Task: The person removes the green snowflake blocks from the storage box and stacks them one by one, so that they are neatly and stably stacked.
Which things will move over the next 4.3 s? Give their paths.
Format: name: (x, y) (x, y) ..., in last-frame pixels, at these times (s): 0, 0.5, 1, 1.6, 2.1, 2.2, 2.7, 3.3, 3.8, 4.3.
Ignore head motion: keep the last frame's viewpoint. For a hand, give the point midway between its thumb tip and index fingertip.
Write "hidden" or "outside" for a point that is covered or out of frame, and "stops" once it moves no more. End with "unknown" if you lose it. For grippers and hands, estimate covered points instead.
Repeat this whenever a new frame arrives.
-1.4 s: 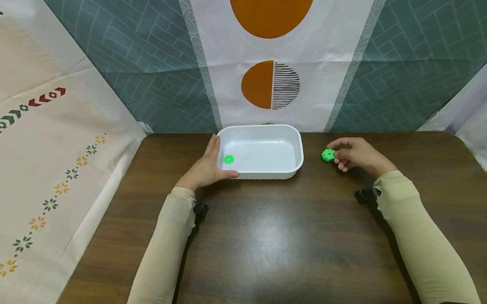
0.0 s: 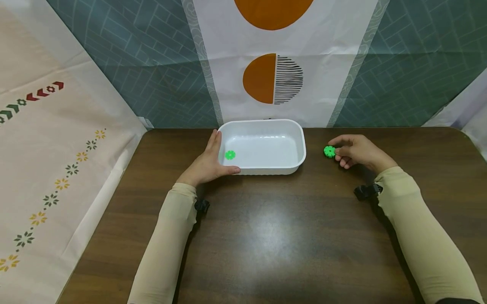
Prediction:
green snowflake block: (230, 155) (230, 155) (230, 155) (230, 155) (230, 155) (230, 155) (229, 157) (234, 147) (238, 129) (260, 119)
right hand: (331, 147) (335, 144) (319, 129) (253, 123) (230, 136) (229, 142) (228, 155) (235, 150) (238, 133) (260, 121)

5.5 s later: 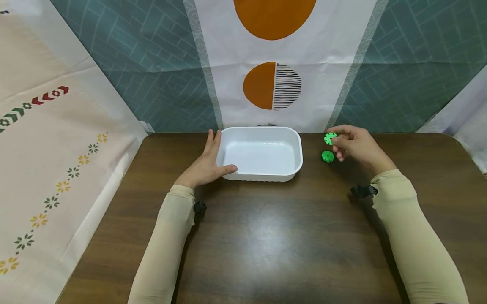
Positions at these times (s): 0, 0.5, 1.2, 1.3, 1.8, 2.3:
green snowflake block: (330, 139) (329, 152) stops
right hand: (327, 136) (329, 149) stops

